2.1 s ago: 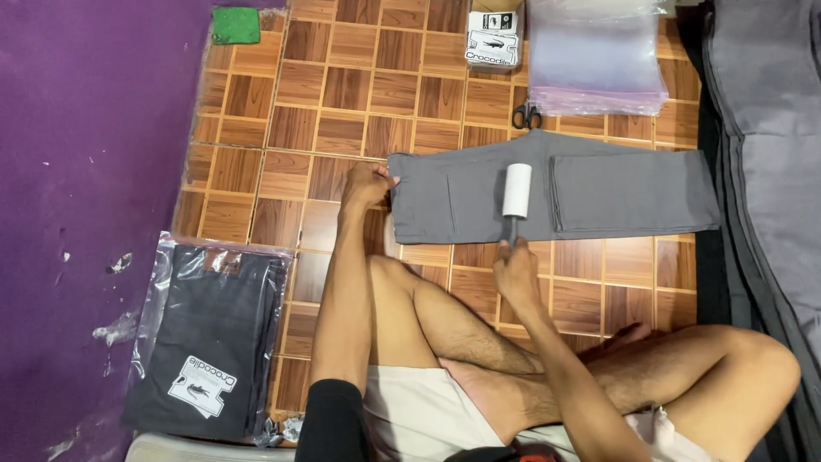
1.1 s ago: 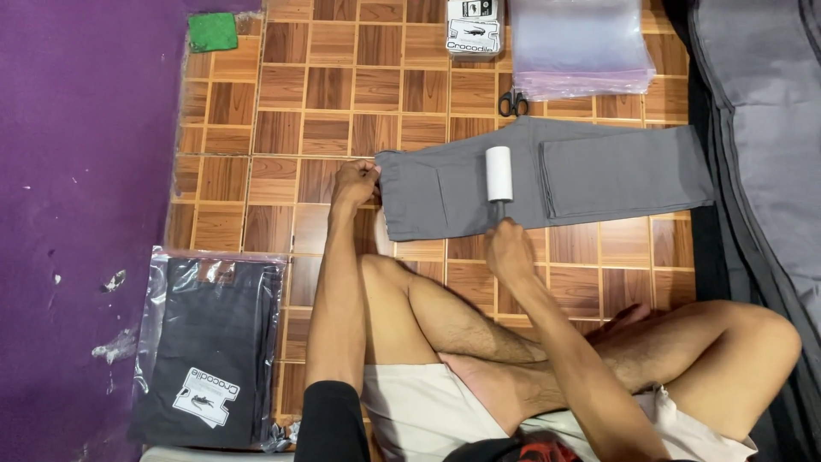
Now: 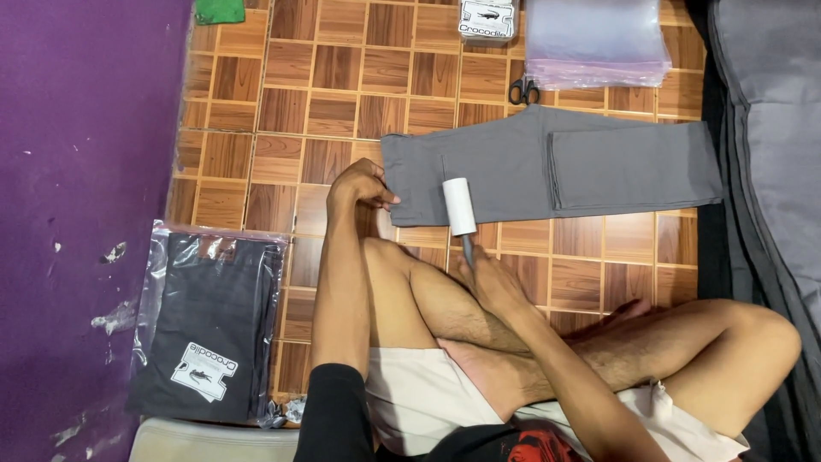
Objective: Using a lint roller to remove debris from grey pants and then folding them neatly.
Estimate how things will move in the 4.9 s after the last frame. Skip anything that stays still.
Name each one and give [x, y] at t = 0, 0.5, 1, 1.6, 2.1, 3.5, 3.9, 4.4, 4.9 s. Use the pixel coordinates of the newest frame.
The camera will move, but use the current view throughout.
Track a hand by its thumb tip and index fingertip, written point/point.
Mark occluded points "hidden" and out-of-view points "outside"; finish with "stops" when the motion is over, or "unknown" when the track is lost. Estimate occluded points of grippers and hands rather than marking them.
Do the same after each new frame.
white lint roller with grey handle: [462, 218] [455, 216] [561, 182] [473, 162] [413, 168] [490, 54] stops
left hand: [395, 203]/[387, 194] [390, 206]/[385, 194] [391, 207]/[387, 192] [382, 154]/[382, 152] [379, 154]/[383, 153] [442, 235]/[454, 150] [444, 234]/[459, 149] [466, 210]/[459, 143] [449, 214]/[451, 143]
right hand: [459, 263]/[473, 254] [465, 266]/[478, 251] [548, 227]/[557, 233] [461, 205]/[474, 210] [415, 213]/[433, 214] [488, 32]/[500, 38] [537, 78]/[556, 51] [691, 185]/[725, 182] [667, 192]/[705, 184]

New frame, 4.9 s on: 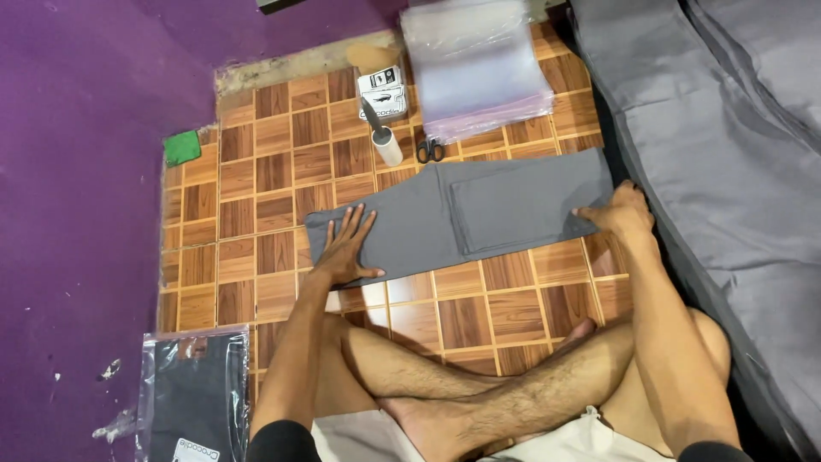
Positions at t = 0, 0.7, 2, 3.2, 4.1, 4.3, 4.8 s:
white lint roller with grey handle: [382, 136] [382, 136] [382, 136] [401, 260] [520, 231] [439, 233] [432, 212]
grey pants: [459, 213] [538, 198] [422, 225] [403, 232] [427, 226] [424, 229] [423, 233]
left hand: [384, 277]/[373, 214] [496, 244]/[497, 226] [377, 232]/[366, 208] [341, 229]/[351, 237] [351, 227]/[354, 231] stops
right hand: [585, 211]/[623, 194] [650, 145]/[662, 127] [464, 233]/[476, 199] [394, 304]/[405, 309] [519, 264]/[507, 281] [444, 273]/[460, 276] [441, 246]/[453, 246]

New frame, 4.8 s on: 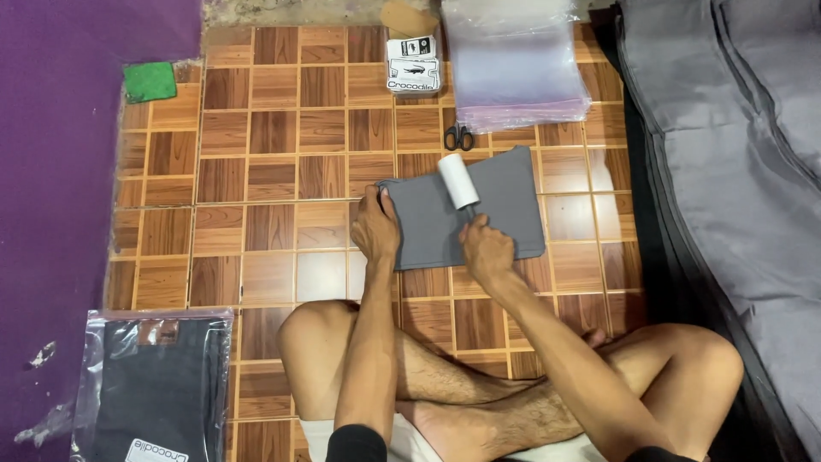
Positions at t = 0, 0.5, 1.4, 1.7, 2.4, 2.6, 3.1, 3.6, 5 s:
white lint roller with grey handle: [460, 191] [549, 163] [704, 117] [597, 161] [436, 243] [472, 223] [546, 203] [450, 222] [576, 194]
grey pants: [464, 213] [468, 208] [515, 179] [470, 184] [469, 186] [468, 189] [462, 191] [468, 194] [485, 212]
left hand: [383, 193]/[379, 197] [388, 192]/[378, 193] [435, 225]/[432, 218] [403, 247]/[414, 241] [437, 256]/[395, 196] [436, 258]/[394, 197] [439, 260]/[395, 198] [431, 252]/[376, 196] [418, 229]/[404, 188]
right hand: [470, 229]/[481, 230] [549, 201]/[559, 214] [603, 178]/[631, 175] [583, 212]/[587, 212] [456, 275]/[464, 278] [483, 256]/[491, 263] [537, 235]/[544, 247] [470, 254]/[481, 258] [575, 225]/[575, 237]

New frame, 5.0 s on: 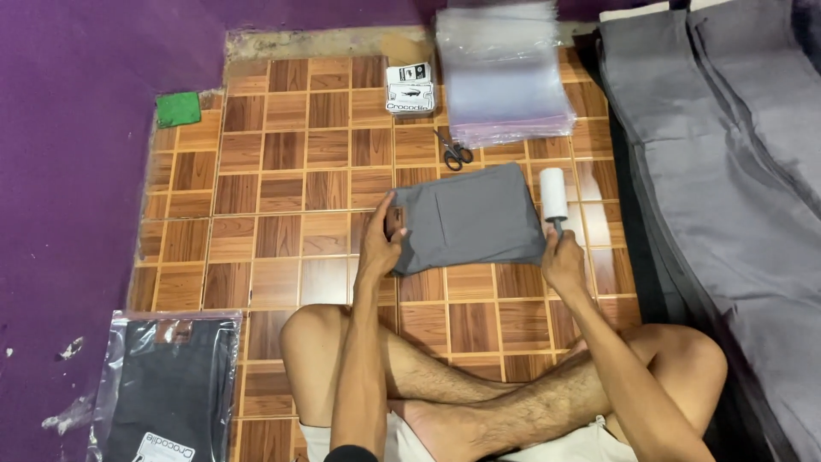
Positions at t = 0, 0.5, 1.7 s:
white lint roller with grey handle: [554, 204] [463, 139] [382, 120]
grey pants: [467, 218] [469, 231] [501, 231]
left hand: [404, 234]/[392, 196] [403, 218]/[390, 195] [426, 233]/[421, 232]
right hand: [553, 232]/[555, 245] [481, 153]/[494, 141] [581, 252]/[589, 249]

